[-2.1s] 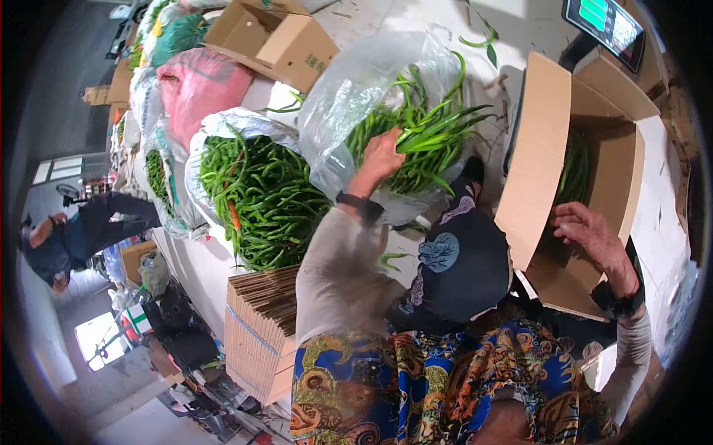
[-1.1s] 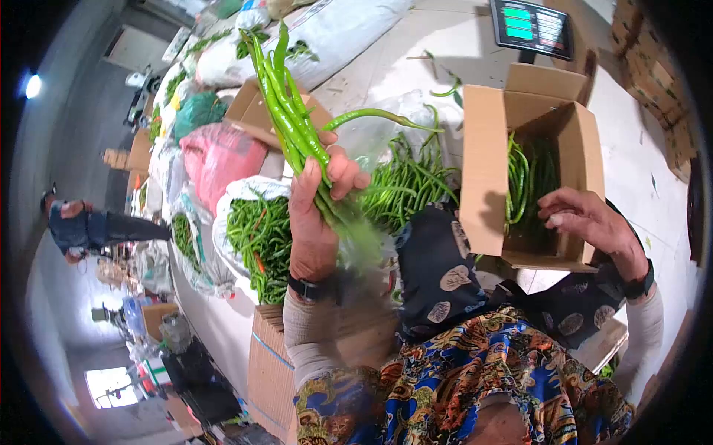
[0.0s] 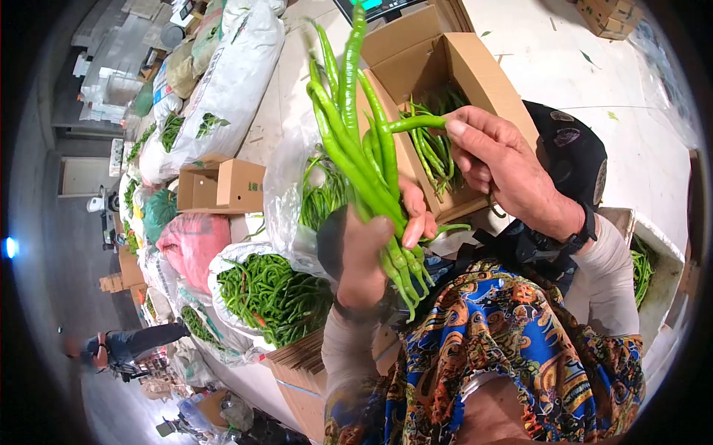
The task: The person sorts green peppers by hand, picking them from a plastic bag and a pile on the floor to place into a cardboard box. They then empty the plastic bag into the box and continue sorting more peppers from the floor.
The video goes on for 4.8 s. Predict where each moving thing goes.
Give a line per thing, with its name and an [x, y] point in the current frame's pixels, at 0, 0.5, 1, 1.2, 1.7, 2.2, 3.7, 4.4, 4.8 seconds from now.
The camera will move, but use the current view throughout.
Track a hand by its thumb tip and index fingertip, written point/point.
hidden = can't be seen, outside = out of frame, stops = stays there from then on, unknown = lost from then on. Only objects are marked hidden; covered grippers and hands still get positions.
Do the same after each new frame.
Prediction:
bunch of long green peppers: [365, 172] [393, 181] [385, 189] [354, 179] [431, 134] [533, 131] [543, 128] [523, 134] [518, 127]
left hand: [386, 214]/[409, 182] [414, 226]/[421, 173] [385, 246]/[412, 175] [364, 230]/[356, 159] [450, 180]/[430, 137] [524, 183]/[511, 117] [487, 86]/[459, 82] [473, 68]/[479, 80] [515, 109]/[510, 122]
right hand: [454, 127]/[453, 145] [467, 148]/[453, 147] [494, 124]/[475, 131] [506, 88]/[487, 92] [450, 181]/[423, 120] [543, 128]/[509, 109] [541, 126]/[515, 115] [528, 125]/[502, 120] [531, 102]/[503, 106]

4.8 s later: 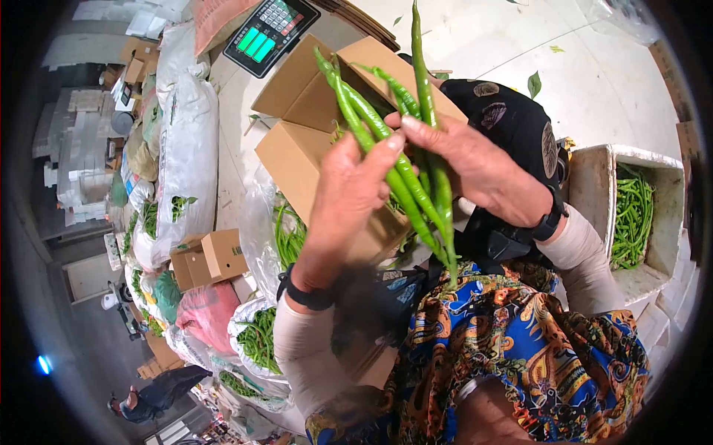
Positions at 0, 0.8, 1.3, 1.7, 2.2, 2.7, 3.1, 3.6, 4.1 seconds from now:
bunch of long green peppers: [407, 150] [315, 206] [341, 201] [340, 189] [304, 158] [366, 142] [375, 148] [360, 143] [360, 143]
left hand: [392, 135]/[397, 147] [363, 143]/[364, 126] [360, 137]/[357, 129] [339, 134]/[336, 126] [297, 122]/[293, 119] [383, 124]/[374, 126] [401, 150]/[390, 153] [402, 151]/[390, 168] [415, 169]/[406, 172]
right hand: [408, 118]/[385, 131] [385, 147]/[371, 142] [369, 137]/[354, 131] [349, 151]/[333, 131] [365, 110]/[357, 107] [397, 78]/[381, 86] [394, 80]/[380, 88] [395, 81]/[384, 90] [392, 87]/[382, 96]

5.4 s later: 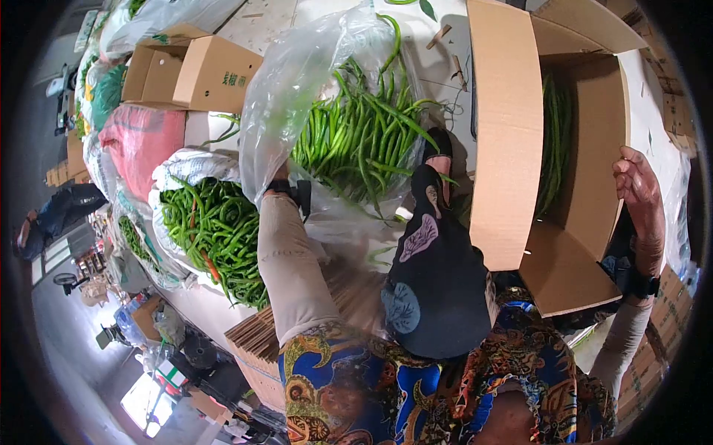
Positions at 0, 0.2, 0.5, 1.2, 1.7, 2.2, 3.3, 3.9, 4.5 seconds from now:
bunch of long green peppers: [315, 136] [315, 136] [324, 126] [349, 124] [300, 163] hidden hidden [688, 254] [676, 248]
left hand: [297, 141]/[290, 138] [318, 142]/[309, 137] [333, 142]/[308, 131] [351, 161]/[346, 139] [296, 208]/[318, 195] unknown
right hand: [636, 175]/[621, 152] [629, 174]/[614, 149] [620, 171]/[607, 148] [620, 183]/[605, 166] [643, 242]/[627, 209] [607, 339]/[573, 297] unknown

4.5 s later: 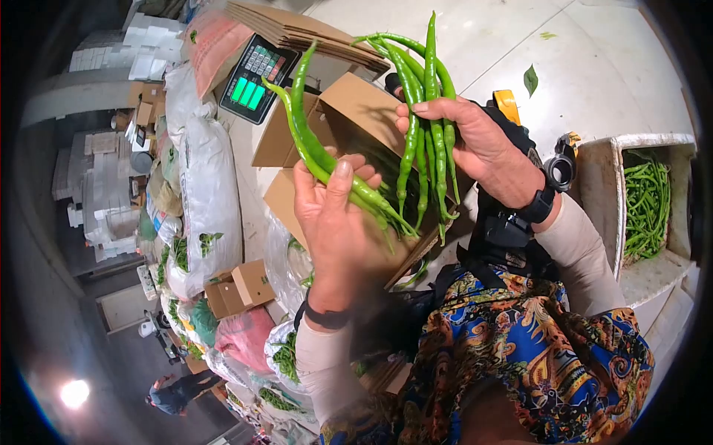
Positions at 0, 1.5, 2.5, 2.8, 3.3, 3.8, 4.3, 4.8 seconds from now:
bunch of long green peppers: [412, 133] [408, 130] [375, 124] [419, 113] [364, 139] [376, 160] [344, 192] [360, 202]
left hand: [343, 165]/[332, 151] [345, 203]/[348, 200] [353, 164]/[351, 155] [337, 198]/[337, 199] [342, 138]/[346, 133] [361, 157]/[360, 147] [336, 178]/[334, 179] [259, 253]/[266, 246]
right hand: [421, 107]/[401, 99] [392, 121]/[374, 116] [375, 103]/[360, 99] [381, 106]/[369, 113] [356, 175]/[363, 151] [359, 125]/[342, 134] [378, 111]/[365, 123] [383, 135]/[373, 139]

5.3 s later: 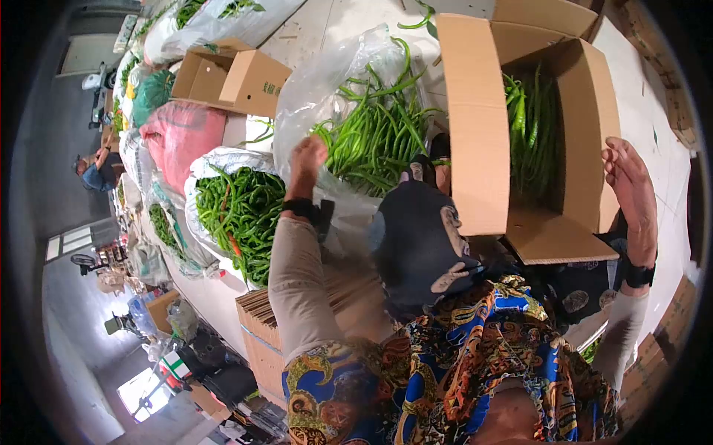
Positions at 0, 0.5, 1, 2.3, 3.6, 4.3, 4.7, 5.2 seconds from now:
bunch of long green peppers: [343, 142] [343, 142] [354, 127] [357, 117] [304, 51] [672, 121] [685, 215] [614, 178]
left hand: [321, 146]/[322, 139] [345, 144]/[334, 140] [361, 151]/[345, 144] [360, 145]/[355, 131] [309, 75]/[296, 53] [508, 161]/[501, 78] [607, 174]/[590, 114] [571, 116]/[567, 103]
right hand: [620, 149]/[607, 142] [609, 154]/[598, 151] [604, 155]/[595, 152] [596, 161]/[586, 159] [612, 179]/[595, 171] [614, 99]/[563, 24] [624, 100]/[615, 113] [611, 128]/[593, 134]

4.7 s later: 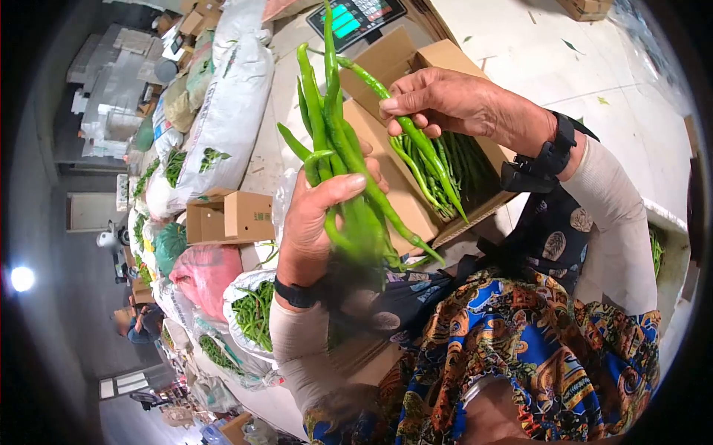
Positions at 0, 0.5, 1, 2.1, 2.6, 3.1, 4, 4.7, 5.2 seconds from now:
bunch of long green peppers: [343, 167] [362, 179] [346, 185] [319, 193] [283, 203] [278, 212] [292, 200] [283, 202] [308, 193]
left hand: [356, 180]/[359, 146] [365, 152]/[372, 139] [345, 162]/[353, 150] [308, 177]/[322, 163] [272, 187]/[271, 173] [257, 197]/[255, 180] [270, 181]/[276, 161] [295, 206]/[288, 159] [291, 178]/[306, 154]
right hand: [383, 107]/[392, 117] [391, 132]/[392, 145] [386, 145]/[390, 144] [342, 200]/[348, 192] [291, 182]/[298, 175] [301, 172]/[304, 173] [333, 200]/[348, 178] [305, 226]/[308, 192] [317, 217]/[312, 206]

